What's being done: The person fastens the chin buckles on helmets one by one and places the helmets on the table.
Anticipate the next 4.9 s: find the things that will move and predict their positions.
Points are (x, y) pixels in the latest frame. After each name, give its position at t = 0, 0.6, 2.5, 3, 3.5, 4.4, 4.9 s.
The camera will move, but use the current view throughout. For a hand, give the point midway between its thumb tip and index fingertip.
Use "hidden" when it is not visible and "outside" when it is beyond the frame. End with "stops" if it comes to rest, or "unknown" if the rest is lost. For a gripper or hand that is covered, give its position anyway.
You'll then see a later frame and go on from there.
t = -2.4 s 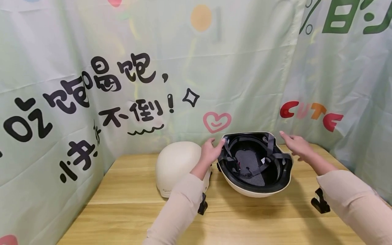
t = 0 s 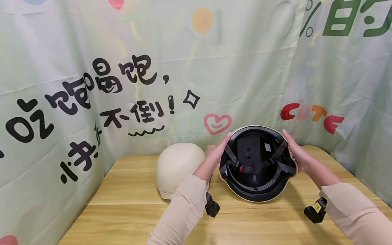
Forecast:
cream helmet with black lining: (257, 164) (254, 153) (251, 152) (251, 169) (251, 183) (251, 187) (252, 187)
left hand: (226, 142) (230, 137) (227, 157) (226, 176) (226, 192) (228, 196) (229, 196)

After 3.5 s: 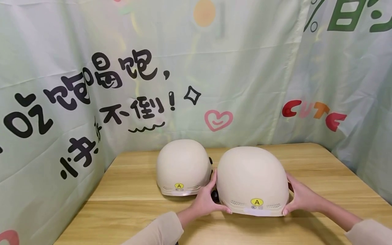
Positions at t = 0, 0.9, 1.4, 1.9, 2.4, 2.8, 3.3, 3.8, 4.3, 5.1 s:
cream helmet with black lining: (252, 181) (252, 184) (253, 185) (253, 185) (253, 180) (256, 174) (257, 170) (257, 167) stops
left hand: (227, 190) (229, 193) (229, 193) (232, 192) (234, 188) (237, 183) (239, 179) (241, 176) (242, 175) (230, 165)

